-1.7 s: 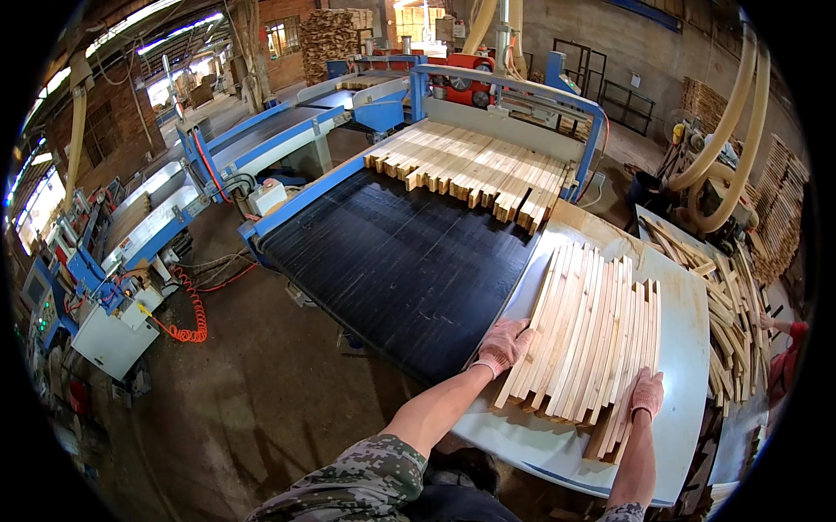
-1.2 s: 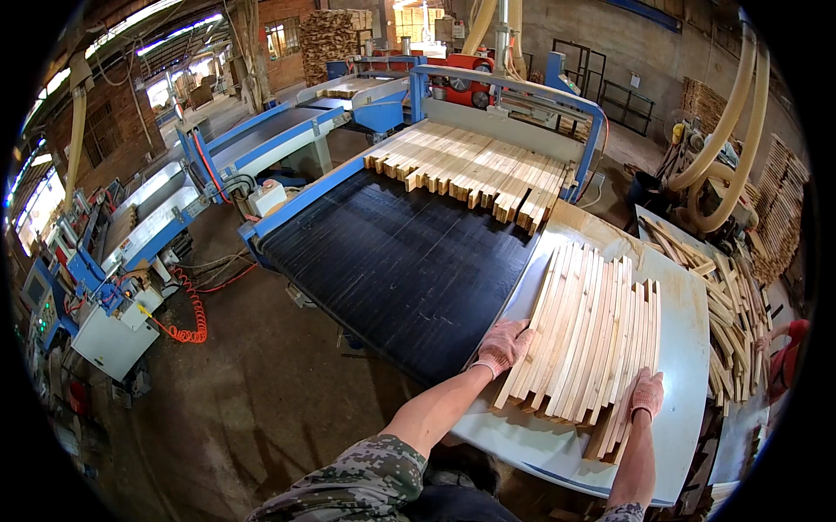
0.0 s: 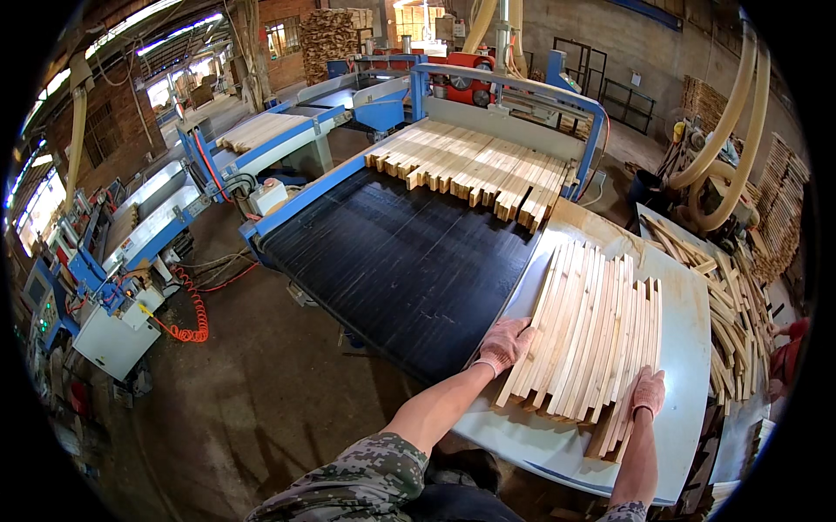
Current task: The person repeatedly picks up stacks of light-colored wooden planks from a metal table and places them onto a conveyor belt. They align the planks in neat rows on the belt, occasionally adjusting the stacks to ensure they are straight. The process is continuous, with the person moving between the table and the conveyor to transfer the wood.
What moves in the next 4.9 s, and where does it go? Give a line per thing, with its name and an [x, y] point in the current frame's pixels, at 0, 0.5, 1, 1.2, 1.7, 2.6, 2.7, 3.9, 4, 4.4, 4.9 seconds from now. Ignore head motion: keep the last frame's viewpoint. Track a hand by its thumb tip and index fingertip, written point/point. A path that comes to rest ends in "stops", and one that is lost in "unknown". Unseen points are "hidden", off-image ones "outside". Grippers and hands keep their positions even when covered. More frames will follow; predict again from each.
right hand: [649, 367]/[662, 373] [650, 367]/[664, 373] [650, 368]/[663, 373] [650, 367]/[663, 373] [650, 367]/[663, 374] [651, 367]/[661, 374] [650, 367]/[661, 374] [649, 370]/[663, 376] [649, 370]/[661, 378] [647, 371]/[651, 382] [643, 355]/[643, 372]

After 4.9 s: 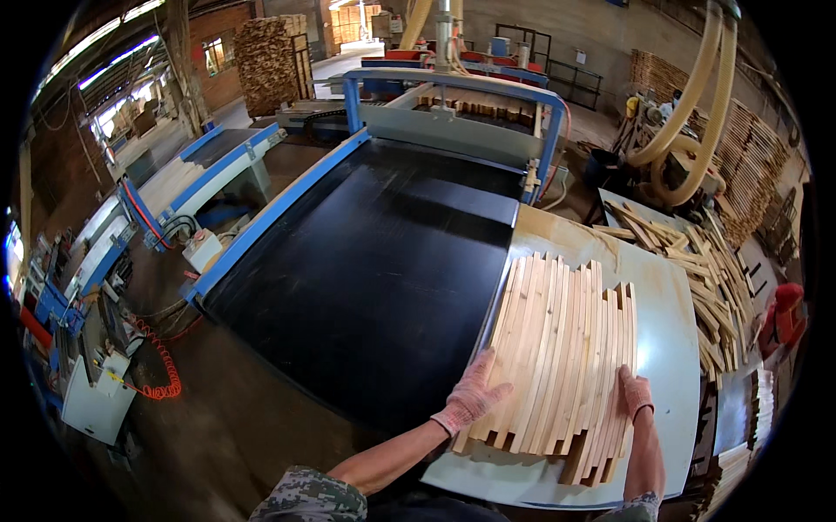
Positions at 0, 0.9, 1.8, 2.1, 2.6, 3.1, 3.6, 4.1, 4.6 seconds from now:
wide bundle of pale wooden strips: [559, 363] [303, 268] hidden hidden hidden hidden hidden hidden hidden
left hand: [510, 386]/[488, 350] [270, 270]/[258, 253] [482, 510]/[478, 513] [443, 481]/[435, 477] [495, 512]/[491, 510] outside outside unknown
right hand: [625, 367]/[627, 381] [337, 288]/[346, 286] outside outside outside unknown

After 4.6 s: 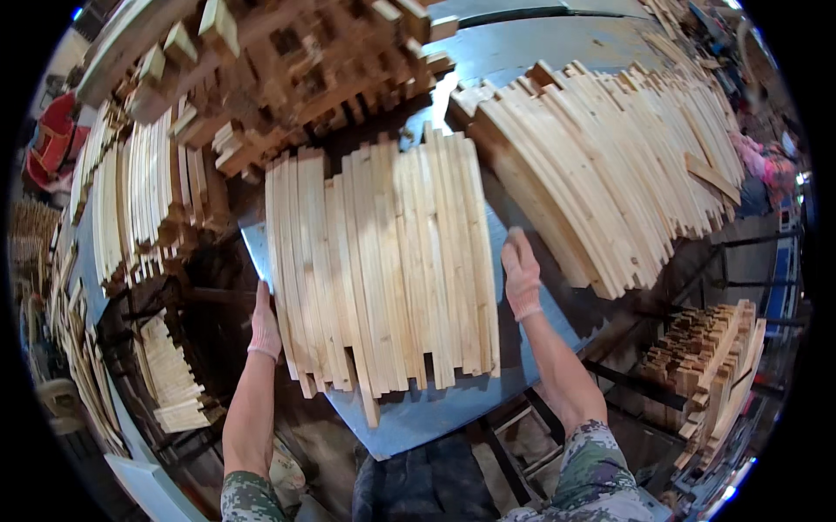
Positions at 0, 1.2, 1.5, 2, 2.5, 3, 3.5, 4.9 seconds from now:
wide bundle of pale wooden strips: [385, 268] [380, 374] [302, 414] [236, 520] outside outside outside outside
left hand: [264, 280]/[287, 282] [309, 444]/[316, 417] [269, 498]/[266, 464] outside outside outside outside outside
right hand: [506, 248]/[511, 234] [471, 336]/[472, 328] [394, 367]/[388, 353] [226, 492]/[225, 489] outside/[212, 517] outside outside outside

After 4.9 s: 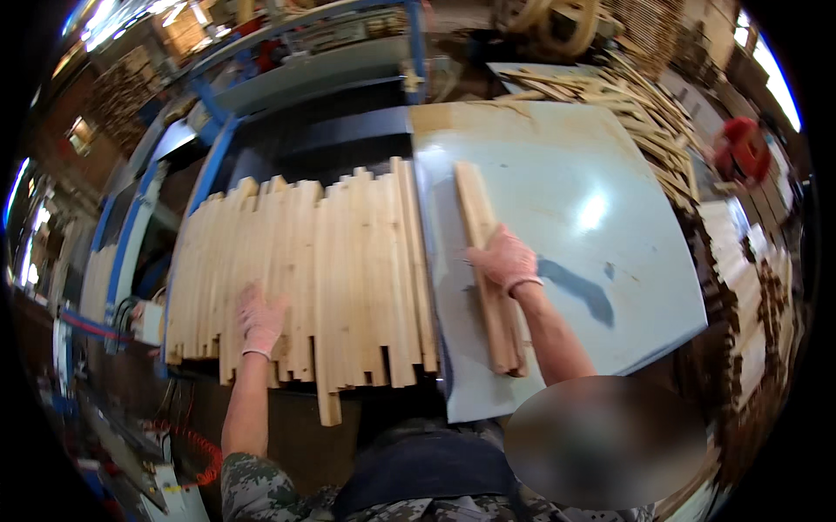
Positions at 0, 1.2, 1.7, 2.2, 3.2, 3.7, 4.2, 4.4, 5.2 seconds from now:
wide bundle of pale wooden strips: [371, 277] [357, 134] stops
small bunch of a few wooden strips: [490, 268] [536, 260] stops
left hand: [283, 297]/[255, 282] [207, 417]/[217, 410] [345, 455]/[347, 462] [379, 401]/[380, 410] [556, 401]/[545, 402] [659, 369]/[652, 368] [626, 375]/[615, 379] [657, 358]/[649, 363] [723, 297]/[717, 289]
right hand: [473, 254]/[500, 241] [438, 300]/[438, 293] [417, 456]/[417, 442] [487, 492]/[486, 494] [552, 501]/[545, 501] [655, 436]/[653, 437] [696, 394]/[689, 396] [715, 371]/[709, 371] [732, 341]/[729, 355]

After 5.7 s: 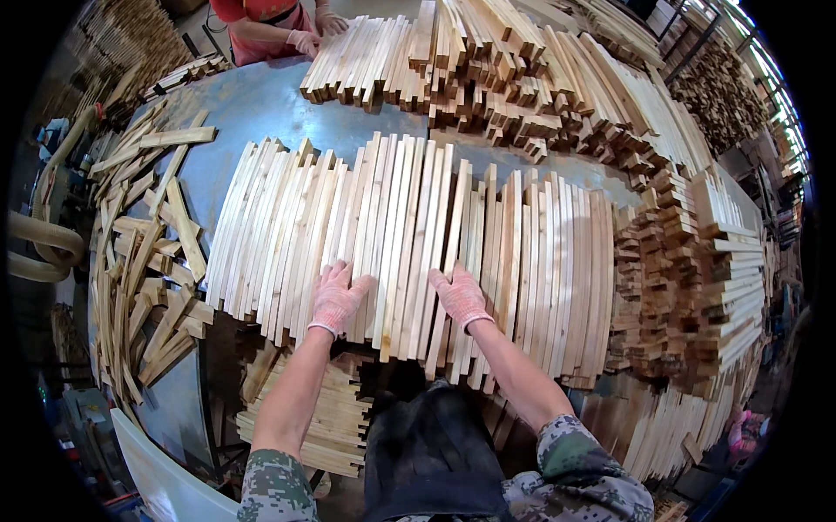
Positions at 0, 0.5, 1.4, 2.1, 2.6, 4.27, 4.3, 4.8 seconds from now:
narrow bundle of pale wooden strips: [402, 241] [404, 258] outside outside outside hidden hidden hidden
left hand: [371, 279]/[345, 263] [398, 293]/[364, 273] outside outside outside [383, 350]/[383, 352] [387, 341]/[390, 346] [390, 312]/[396, 328]
right hand: [433, 272]/[459, 265] [437, 276]/[444, 279] outside outside outside [407, 336]/[404, 336] [408, 336]/[406, 337] [405, 370]/[401, 366]

